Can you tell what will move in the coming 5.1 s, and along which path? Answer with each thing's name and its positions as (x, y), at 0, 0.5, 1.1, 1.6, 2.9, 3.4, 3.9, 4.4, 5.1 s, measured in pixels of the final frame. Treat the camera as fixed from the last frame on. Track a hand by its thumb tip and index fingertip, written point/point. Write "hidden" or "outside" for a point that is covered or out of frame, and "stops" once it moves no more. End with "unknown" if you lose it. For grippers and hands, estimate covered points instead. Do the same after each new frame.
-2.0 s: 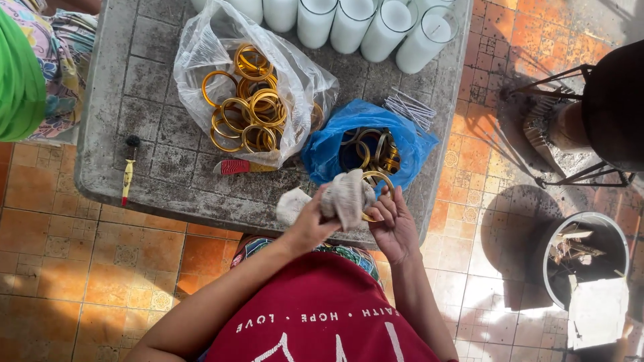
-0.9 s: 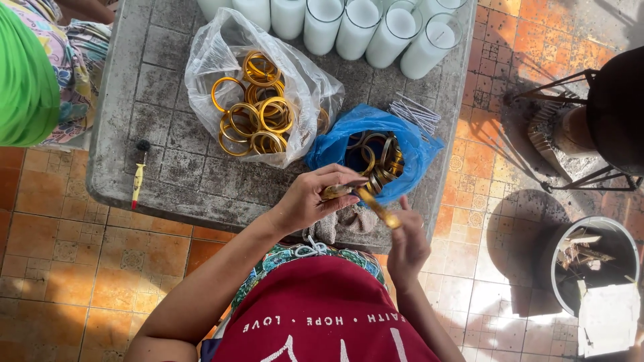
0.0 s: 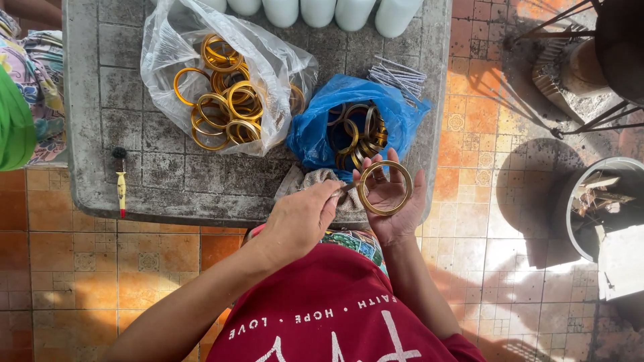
red-handled utility knife: (327, 197) (279, 215) (349, 207) (355, 189) (307, 229) (307, 226) (307, 221) (315, 182) (271, 188)
gold metal ring: (385, 188) (375, 193) (385, 185) (396, 188) (404, 190) (402, 185) (400, 181) (372, 174) (379, 176)
left hand: (338, 194)/(341, 192) (345, 204)/(328, 209) (366, 207)/(353, 216) (374, 188)/(361, 188) (375, 197)/(358, 211) (373, 198)/(357, 211) (373, 196)/(356, 208) (355, 169)/(338, 175) (311, 166)/(308, 166)
right hand: (424, 172)/(391, 152) (408, 170)/(371, 159) (418, 173)/(398, 158) (428, 195)/(423, 174) (438, 188)/(421, 165) (437, 185)/(418, 160) (435, 180)/(417, 156) (398, 157)/(367, 143) (413, 169)/(386, 149)

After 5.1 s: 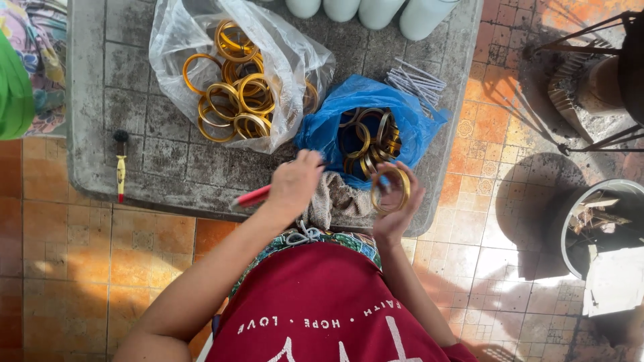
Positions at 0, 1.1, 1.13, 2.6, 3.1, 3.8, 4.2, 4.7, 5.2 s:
grey-white cloth rag: (337, 200) (349, 174) (331, 167) (354, 195) (362, 189) (286, 218) stops
red-handled utility knife: (277, 187) (245, 164) stops
gold metal ring: (390, 190) (411, 199) (411, 199) (396, 212) (377, 213) (339, 196) (233, 45) stops
left hand: (320, 169)/(317, 168) (345, 192)/(347, 189) (358, 201)/(362, 195) (361, 180)/(366, 174) (380, 197)/(392, 185) (324, 189)/(326, 185) (268, 166)/(261, 156) (280, 195)/(278, 183) (329, 169)/(334, 160)
right hand: (427, 188)/(401, 162) (441, 194)/(419, 172) (441, 194)/(418, 172) (398, 216)/(392, 193) (377, 218)/(373, 195) (367, 208)/(353, 199) (367, 171)/(375, 158) (367, 130)/(371, 129) (380, 182)/(379, 175)

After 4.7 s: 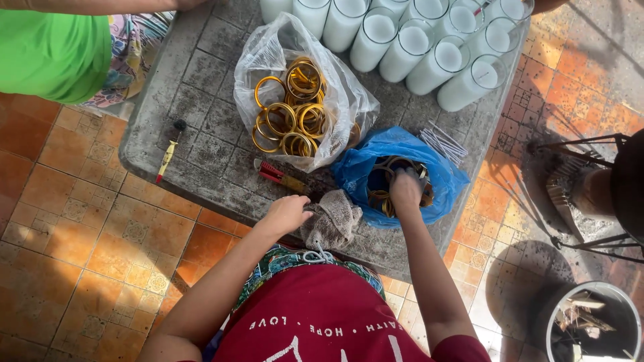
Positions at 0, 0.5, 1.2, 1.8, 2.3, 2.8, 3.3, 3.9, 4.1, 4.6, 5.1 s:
red-handled utility knife: (284, 179) (284, 179) (284, 179) (288, 180) (325, 189) (391, 205) (385, 250) (386, 255) (383, 253) stops
gold metal ring: hidden (393, 206) (408, 216) (392, 226) (381, 231) (406, 230) (457, 241) (465, 246) stops
left hand: (310, 213)/(308, 202) (377, 194)/(377, 189) (396, 219)/(390, 220) (293, 195)/(305, 178) (360, 214)/(349, 219) (403, 219)/(399, 217) (438, 253)/(415, 255) (443, 251)/(409, 260) (440, 249)/(408, 263) (432, 245)/(406, 252) (434, 247)/(407, 259)
right hand: (396, 175)/(398, 176) (414, 217)/(412, 211) (461, 233)/(435, 190) (421, 218)/(396, 197) (402, 235)/(393, 207) (436, 236)/(413, 198) (492, 250)/(480, 221) (498, 261)/(495, 234) stops

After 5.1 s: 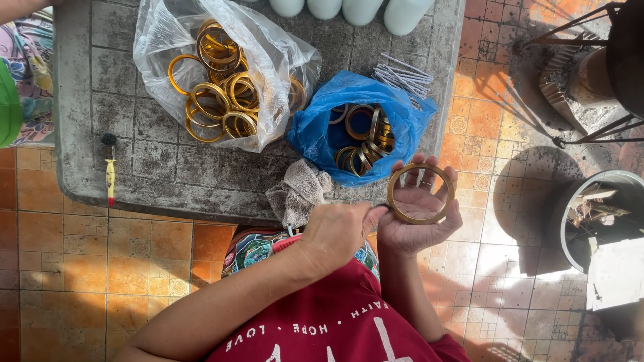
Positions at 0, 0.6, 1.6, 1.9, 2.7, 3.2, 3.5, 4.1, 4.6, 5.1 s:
red-handled utility knife: (318, 230) (317, 231) (316, 227) (314, 226) (315, 227) (317, 232) (315, 230) (310, 242) (307, 232) (300, 223)
gold metal ring: (420, 193) (420, 193) (426, 197) (426, 199) (425, 198) (424, 197) (423, 198) (408, 212) (399, 210) (391, 203)
left hand: (383, 205)/(364, 223) (383, 205)/(363, 219) (385, 209)/(372, 220) (386, 208)/(367, 218) (387, 211)/(368, 219) (389, 219)/(370, 229) (384, 209)/(369, 220) (370, 230)/(367, 233) (365, 228)/(373, 224) (361, 216)/(366, 214)
right hand: (456, 202)/(453, 172) (455, 201)/(450, 172) (465, 210)/(462, 177) (463, 211)/(462, 179) (462, 211)/(461, 179) (459, 210)/(458, 176) (457, 209)/(456, 175) (440, 236)/(427, 194) (438, 230)/(404, 186) (441, 206)/(384, 168)

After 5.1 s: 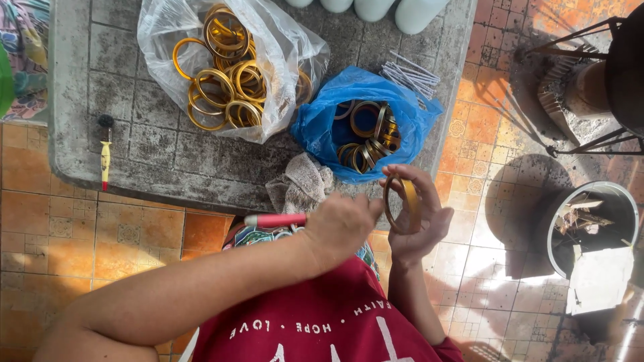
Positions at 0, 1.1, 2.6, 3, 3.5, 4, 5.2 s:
red-handled utility knife: (310, 218) (323, 188) (319, 236) (318, 241) (316, 249) (298, 223) (310, 198)
gold metal ring: (401, 203) (384, 163) (399, 208) (409, 224) (405, 211) (396, 196) (374, 187)
left hand: (366, 214)/(372, 212) (367, 158)/(358, 178) (361, 230)/(375, 219) (390, 244)/(383, 243) (381, 242)/(377, 245) (351, 209)/(349, 215) (355, 170)/(349, 181)
right hand: (453, 209)/(396, 167) (455, 195)/(407, 156) (451, 226)/(392, 185) (464, 259)/(412, 208) (457, 239)/(407, 191) (444, 184)/(391, 163) (413, 183)/(385, 154)

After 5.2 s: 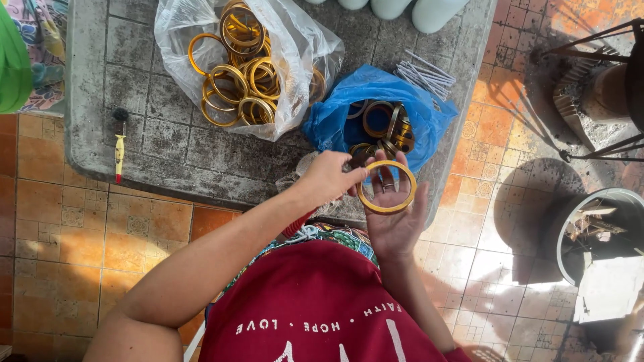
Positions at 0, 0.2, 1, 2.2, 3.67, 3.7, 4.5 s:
red-handled utility knife: (322, 196) (319, 194) (305, 183) hidden (295, 177) (299, 178) (292, 194)
gold metal ring: (387, 187) (399, 194) (375, 206) (405, 192) (400, 200) (401, 199) (386, 208)
left hand: (369, 169)/(362, 180) (366, 165)/(354, 175) (374, 176)/(364, 175) (382, 208)/(361, 220) (346, 169)/(350, 170) (349, 170)/(351, 173) (353, 196)/(350, 201)
right hand: (428, 185)/(400, 154) (434, 187)/(420, 157) (406, 175)/(364, 169) (444, 186)/(425, 159) (436, 187)/(404, 164) (436, 184)/(405, 163) (409, 184)/(379, 171)

